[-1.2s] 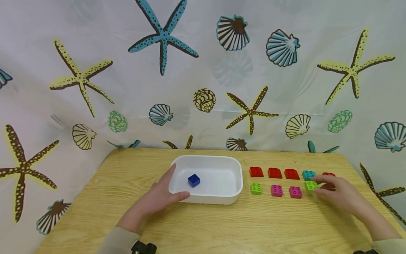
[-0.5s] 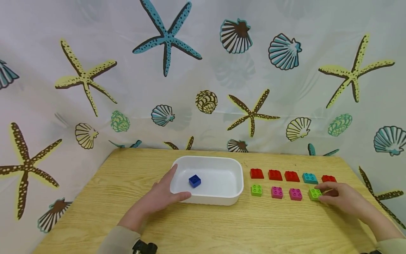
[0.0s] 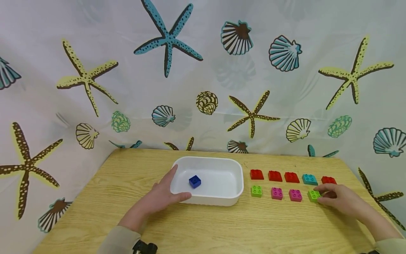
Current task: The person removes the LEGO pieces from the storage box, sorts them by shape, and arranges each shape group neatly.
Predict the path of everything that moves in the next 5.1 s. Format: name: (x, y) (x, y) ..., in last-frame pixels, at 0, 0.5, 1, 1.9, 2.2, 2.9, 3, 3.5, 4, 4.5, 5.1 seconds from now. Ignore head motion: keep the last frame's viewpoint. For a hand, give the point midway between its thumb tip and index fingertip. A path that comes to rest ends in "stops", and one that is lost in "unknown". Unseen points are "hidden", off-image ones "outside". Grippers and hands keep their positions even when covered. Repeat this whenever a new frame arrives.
right hand: (293, 187) (292, 180) (269, 169) (222, 165) (214, 165) (199, 168) (196, 168) (187, 170) (183, 174) (183, 176) (182, 178)

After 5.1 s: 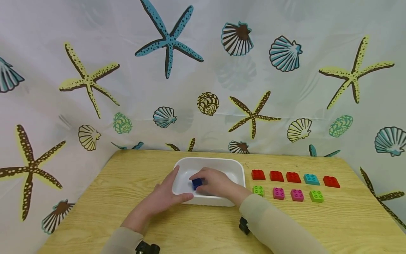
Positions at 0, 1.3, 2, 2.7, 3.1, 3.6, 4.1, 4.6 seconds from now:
dark blue square LEGO brick: (197, 183) (199, 179) (198, 179) (200, 173) (218, 171) (253, 173) (289, 176) (317, 179)
right hand: (184, 179) (187, 175) (188, 174) (191, 169) (207, 168) (238, 169) (271, 173) (296, 174)

